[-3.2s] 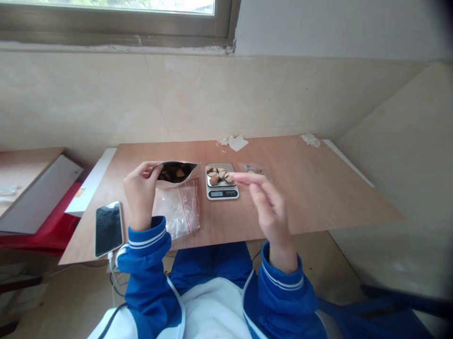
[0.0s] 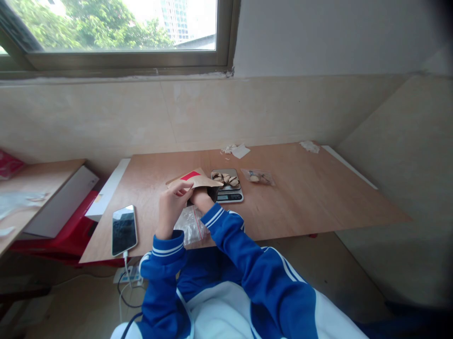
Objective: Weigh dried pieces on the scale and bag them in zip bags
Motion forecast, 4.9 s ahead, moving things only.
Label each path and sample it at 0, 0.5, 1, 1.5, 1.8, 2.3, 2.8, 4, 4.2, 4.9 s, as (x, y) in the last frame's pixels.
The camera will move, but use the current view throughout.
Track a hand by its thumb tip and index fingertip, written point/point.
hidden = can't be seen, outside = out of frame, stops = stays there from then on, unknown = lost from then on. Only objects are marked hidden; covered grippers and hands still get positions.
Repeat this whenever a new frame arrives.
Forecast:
brown kraft paper pouch: (193, 181) (193, 180) (194, 180) (195, 176) (193, 174) (183, 165) (180, 162) stops
clear zip bag with red seal: (190, 225) (190, 225) (190, 225) (190, 225) (190, 225) (190, 225) (190, 225) (190, 225) (190, 225) (190, 205)
round brown dried slice: hidden hidden hidden hidden (203, 178) (235, 170) (231, 171) stops
dark dried piece: hidden hidden hidden hidden hidden hidden hidden (229, 197) (237, 205) (259, 199)
left hand: (193, 189)/(193, 186) (195, 189)/(195, 186) (195, 188)/(195, 184) (189, 182)/(189, 179) (182, 171)/(183, 169) (157, 157)/(156, 156) (178, 169)/(158, 163) (228, 199)/(226, 198) (230, 209)/(230, 207) (198, 211)/(196, 205)

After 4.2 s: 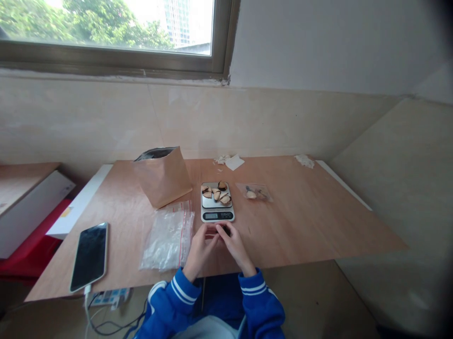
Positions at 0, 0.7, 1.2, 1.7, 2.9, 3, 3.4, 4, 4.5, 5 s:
clear zip bag with red seal: (168, 239) (167, 238) (174, 231) (205, 223) (196, 216) (195, 215) (201, 212) (193, 211) (196, 208) (199, 211)
dark dried piece: (226, 230) (251, 219) stops
bunch of pale dried slices: (224, 200) (224, 200) (224, 200) (224, 200) (202, 200) (200, 202) (202, 204) (192, 206) (195, 202) (199, 207)
bunch of dark-rimmed dried slices: (216, 195) (216, 195) (216, 195) (216, 195) (216, 195) (216, 195) (216, 195) (214, 195) (205, 196) (200, 209)
left hand: (218, 233)/(219, 229) (183, 231)/(181, 223) (186, 222)/(187, 216) (200, 220)/(201, 214) (193, 206)/(194, 208) (191, 206)/(190, 210) (199, 211)/(197, 215) (186, 204)/(184, 212) (189, 205)/(187, 211) (192, 209)/(191, 211)
right hand: (218, 225)/(216, 225) (249, 216)/(247, 210) (209, 221)/(206, 216) (220, 212)/(212, 211) (202, 200)/(199, 197) (200, 204)/(199, 199) (205, 206)/(206, 200) (215, 196)/(211, 190) (207, 195)/(205, 192) (197, 211)/(200, 220)

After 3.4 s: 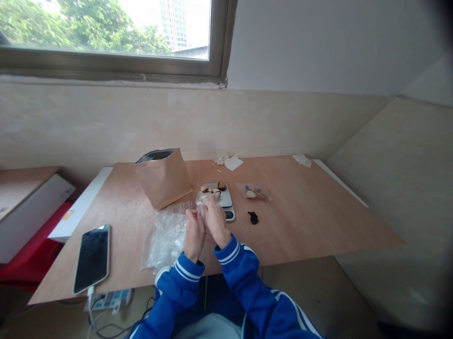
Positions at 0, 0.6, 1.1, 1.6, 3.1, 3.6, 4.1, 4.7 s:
clear zip bag with red seal: (202, 212) (194, 211) (197, 208) (200, 211) (193, 214) (189, 210) (196, 214) (198, 215)
bunch of pale dried slices: (202, 204) (194, 206) (196, 202) (200, 207) (193, 212) (190, 210) (198, 217) (201, 219)
bunch of dark-rimmed dried slices: (216, 194) (215, 195) (206, 196) (201, 209) (195, 217) (192, 215) hidden hidden
bunch of tan dried slices: (207, 190) (207, 190) (207, 190) (207, 190) (200, 192) (200, 191) (200, 202) (198, 209)
left hand: (201, 211)/(198, 215) (187, 205)/(185, 212) (190, 206)/(188, 211) (193, 209)/(193, 211) (182, 210)/(180, 213) (178, 208)/(177, 213) (186, 208)/(184, 212) (190, 210)/(189, 215)
right hand: (205, 207)/(207, 200) (215, 196)/(211, 190) (208, 195)/(206, 192) (198, 211)/(201, 220) (193, 197)/(193, 186) (194, 192)/(197, 190) (205, 200)/(202, 198) (208, 194)/(205, 202)

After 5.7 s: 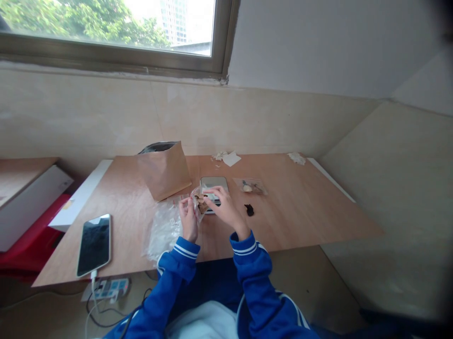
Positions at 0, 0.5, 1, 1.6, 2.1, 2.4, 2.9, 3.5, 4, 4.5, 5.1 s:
clear zip bag with red seal: (200, 204) (200, 201) (213, 215) (212, 219) (214, 220) (212, 214) (214, 216) (214, 218) stops
left hand: (192, 198)/(191, 201) (201, 206)/(204, 208) (199, 206)/(203, 203) (197, 207)/(200, 211) (200, 206)/(201, 209) (198, 203)/(200, 206) (198, 205)/(201, 207) (199, 205)/(200, 208) (199, 206)/(199, 208) (199, 207)/(199, 209) (203, 209)/(202, 208)
right hand: (206, 199)/(204, 194) (211, 211)/(208, 202) unknown

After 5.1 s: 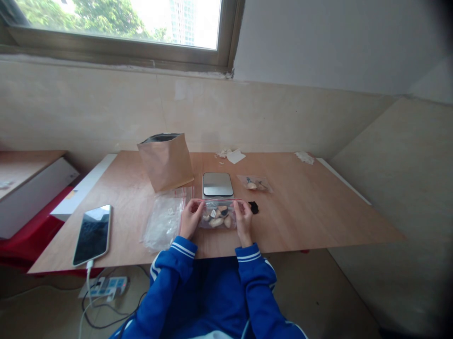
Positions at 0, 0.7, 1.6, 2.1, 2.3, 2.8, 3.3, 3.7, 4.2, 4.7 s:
clear zip bag with red seal: (217, 215) (217, 215) (217, 216) (215, 217) (215, 218) (215, 218) (215, 220) (214, 220) stops
left hand: (204, 203)/(203, 203) (205, 203)/(204, 203) (207, 205)/(207, 205) (209, 206)/(208, 205) (208, 206)/(207, 205) (209, 206)/(208, 206) (211, 207)/(210, 208) (213, 209)/(213, 209) (212, 209)/(212, 211) (211, 209)/(209, 212)
right hand: (236, 202)/(234, 203) (235, 202)/(233, 203) (231, 203)/(230, 204) (226, 206)/(224, 205) (226, 205)/(224, 205) (225, 206)/(224, 206) (221, 209)/(220, 209) (218, 209)/(218, 209) stops

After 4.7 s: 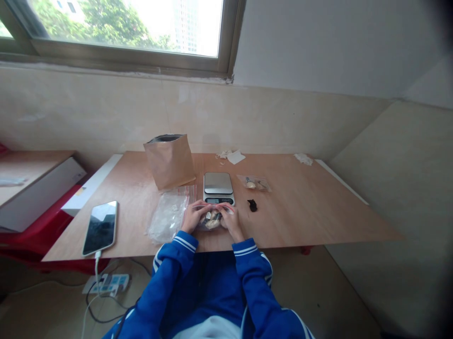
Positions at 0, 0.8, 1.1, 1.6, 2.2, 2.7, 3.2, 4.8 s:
brown kraft paper pouch: (171, 162) (171, 162) (171, 162) (171, 162) (171, 162) (171, 162) (171, 162) (184, 181)
clear zip bag with red seal: (212, 218) (212, 218) (211, 217) (237, 196) (262, 187) stops
dark dried piece: (252, 205) (252, 205) (252, 205) (252, 205) (252, 205) (252, 203) (219, 181) (222, 182)
left hand: (212, 205)/(210, 208) (196, 199)/(206, 207) (189, 195)/(201, 202) (192, 196)/(209, 206) (194, 196)/(209, 208) (194, 198)/(208, 209) (197, 197)/(211, 209) (173, 185)/(172, 176)
right hand: (217, 205)/(217, 208) (234, 199)/(225, 209) (227, 202)/(223, 206) (255, 186)/(251, 189) (279, 182)/(288, 180) (250, 202)/(246, 195) (218, 179)/(216, 174) (181, 210)/(177, 188)

